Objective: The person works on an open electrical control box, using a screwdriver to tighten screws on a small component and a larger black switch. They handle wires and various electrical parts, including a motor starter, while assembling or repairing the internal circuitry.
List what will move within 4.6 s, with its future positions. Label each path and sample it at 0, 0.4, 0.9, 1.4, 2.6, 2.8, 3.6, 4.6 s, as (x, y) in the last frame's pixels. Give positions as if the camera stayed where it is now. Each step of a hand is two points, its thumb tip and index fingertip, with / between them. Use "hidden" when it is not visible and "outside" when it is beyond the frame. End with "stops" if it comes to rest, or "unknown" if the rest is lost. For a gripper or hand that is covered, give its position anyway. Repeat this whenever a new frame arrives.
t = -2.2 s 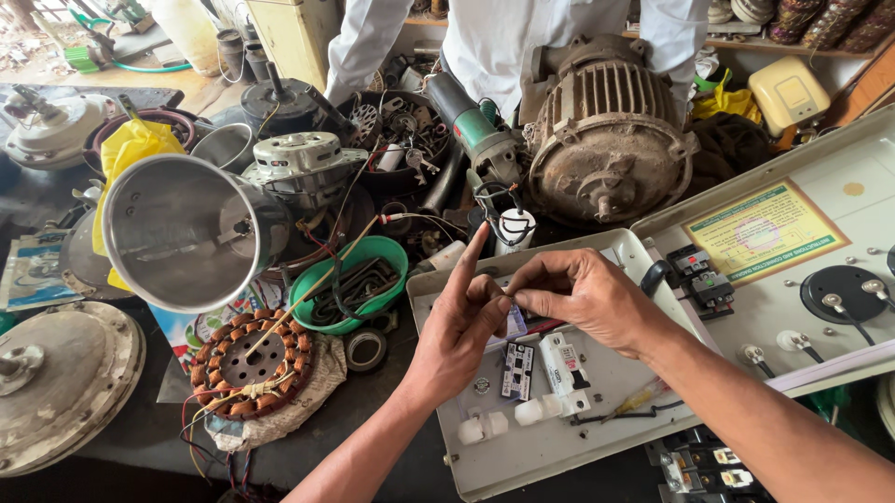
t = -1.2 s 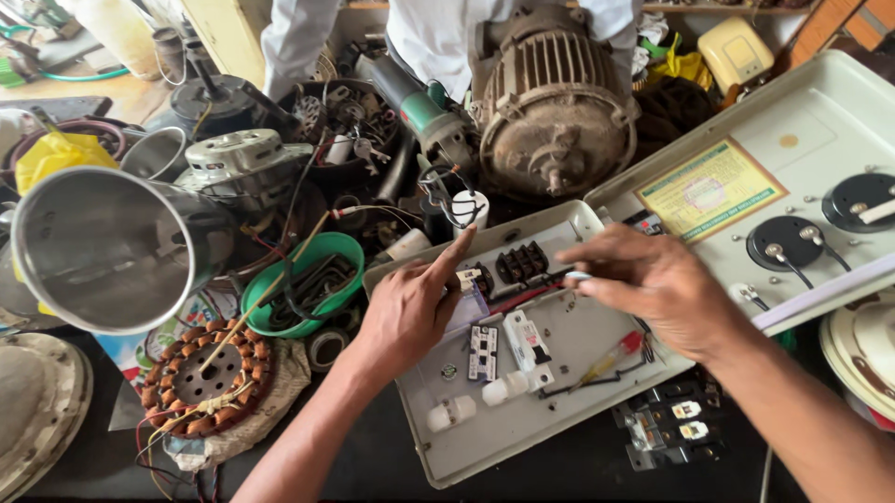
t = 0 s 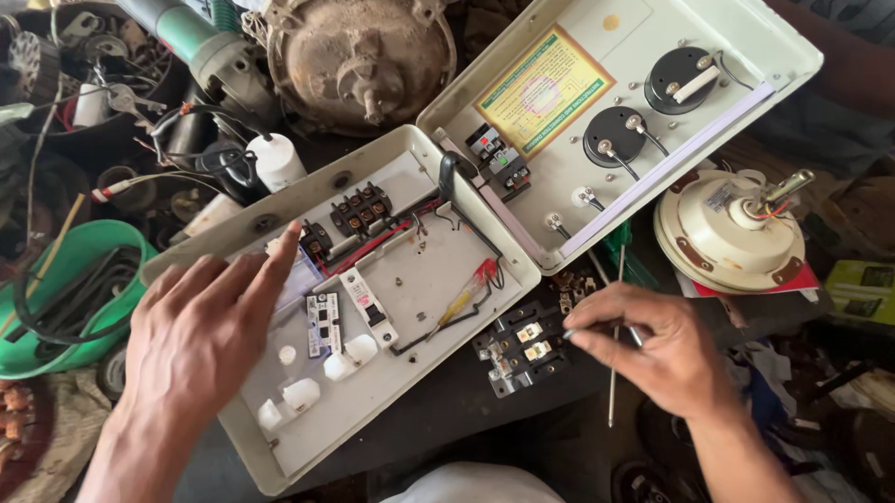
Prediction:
black contactor block with white clips: (524, 348) (524, 348) (527, 337) (522, 331) (522, 333) (521, 333) (526, 331) (538, 335)
small metal contact strip: (569, 334) (552, 344) (548, 345) (545, 346) (550, 347) (549, 347) (543, 347) (538, 350)
left hand: (273, 286)/(292, 223) (504, 400)/(498, 356) (539, 389)/(530, 373) (539, 385)/(535, 381) (543, 385)/(541, 380) (542, 386)/(542, 383) (530, 393)/(535, 385) (519, 403)/(527, 387)
right hand: (581, 347)/(578, 331) (563, 352)/(563, 335) (562, 350)/(563, 335) (559, 349)/(561, 335) (574, 354)/(566, 341) (575, 353)/(561, 341) (572, 352)/(553, 345) (573, 365)/(551, 352)

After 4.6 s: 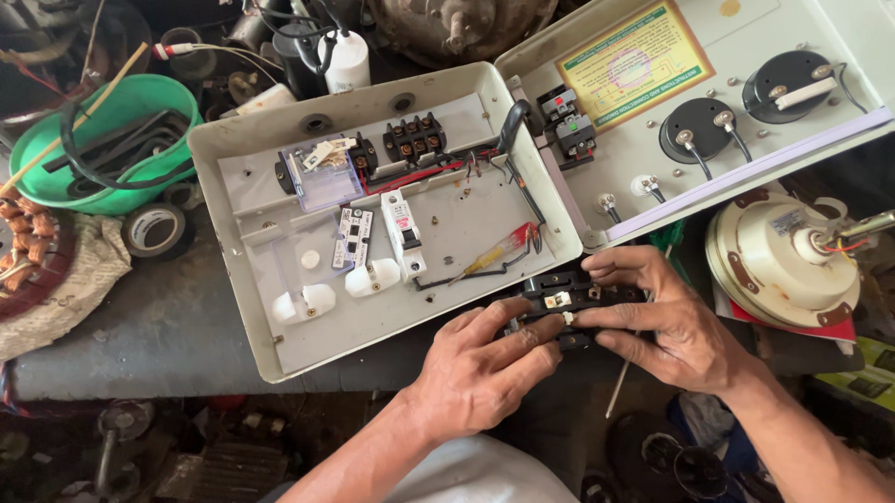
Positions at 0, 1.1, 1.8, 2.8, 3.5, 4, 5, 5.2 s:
left hand: (536, 364)/(549, 350) (540, 370)/(546, 351) (543, 370)/(545, 357) (546, 363)/(537, 352) (547, 358)/(533, 348) (553, 355)/(540, 350) stops
right hand: (597, 344)/(580, 325) (594, 343)/(583, 324) (597, 341)/(587, 326) (569, 323)/(590, 298) (589, 317)/(582, 300) (588, 322)/(580, 303) (597, 319)/(587, 294) (597, 324)/(583, 310)

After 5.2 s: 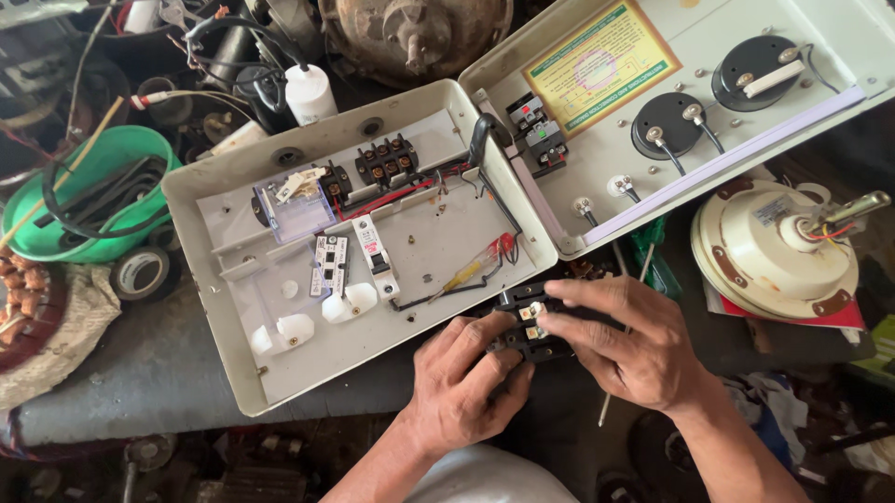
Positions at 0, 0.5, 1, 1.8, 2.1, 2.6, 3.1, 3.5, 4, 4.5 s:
left hand: (525, 365)/(512, 355) (511, 366)/(503, 364) (515, 377)/(497, 366) (523, 384)/(507, 370) (531, 376)/(516, 356) (543, 350)/(521, 331) (544, 347)/(529, 334) (556, 355)/(539, 337) (556, 358)/(545, 336) (549, 369)/(544, 341)
right hand: (565, 328)/(547, 315) (574, 332)/(553, 323) (581, 335)/(561, 330) (577, 329)/(566, 315) (571, 331)/(558, 317) (572, 334)/(560, 317) (575, 336)/(563, 314) (570, 330)/(562, 311) stops

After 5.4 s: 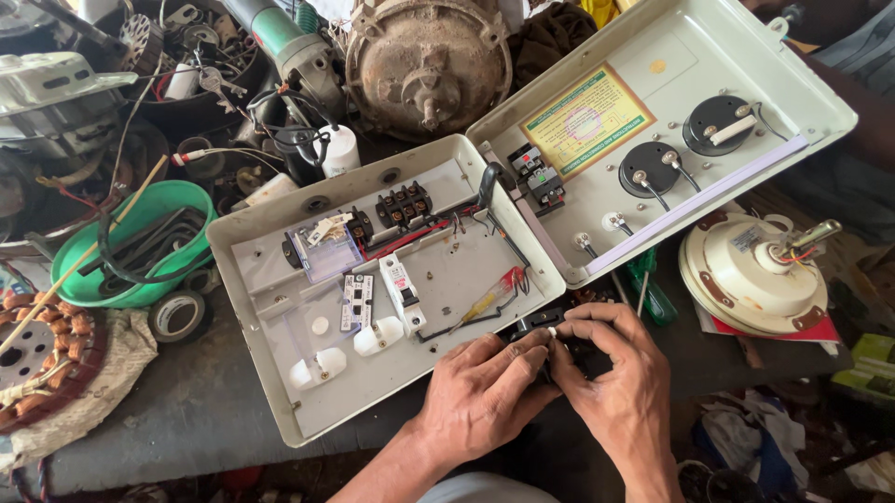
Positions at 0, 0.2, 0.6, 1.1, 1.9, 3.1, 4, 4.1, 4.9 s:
black contactor block with white clips: (541, 337) (545, 340) (544, 342) (533, 352) (538, 352) (549, 353) (529, 353) stops
left hand: (552, 394)/(544, 351) (551, 397)/(541, 349) (548, 394)/(535, 348) (546, 393)/(522, 344) (531, 387)/(514, 358) (532, 346)/(548, 318) (532, 344)/(566, 290) (536, 343)/(561, 287) (540, 335)/(580, 312)
right hand: (557, 346)/(566, 326) (560, 350)/(566, 326) (556, 346)/(565, 327) (545, 345)/(542, 322) (554, 339)/(548, 317) (569, 333)/(562, 304) (571, 335)/(571, 276) stops

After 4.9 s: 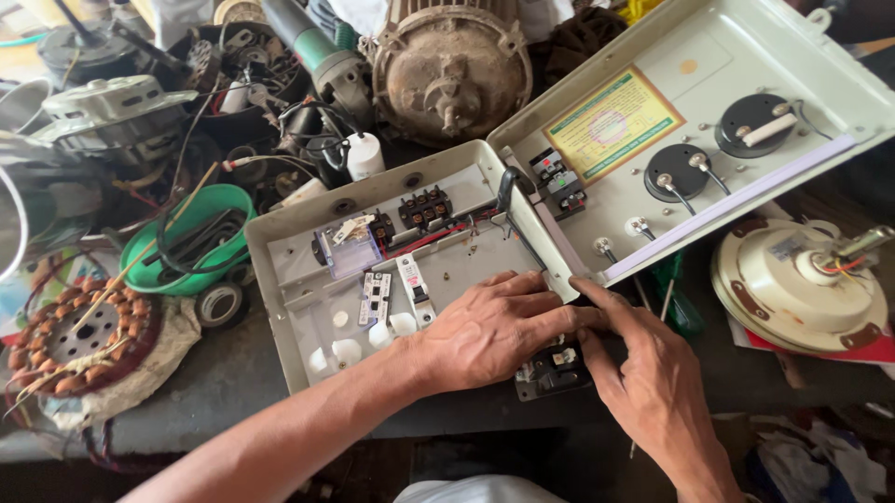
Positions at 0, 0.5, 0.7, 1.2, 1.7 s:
left hand: (551, 338)/(592, 316) (549, 341)/(582, 312) (542, 340)/(562, 311) (468, 269)/(495, 227) (361, 221)/(381, 172)
right hand: (586, 338)/(582, 279) (584, 341)/(582, 276) (584, 336)/(586, 280) (589, 320)/(590, 274) (594, 285)/(598, 241)

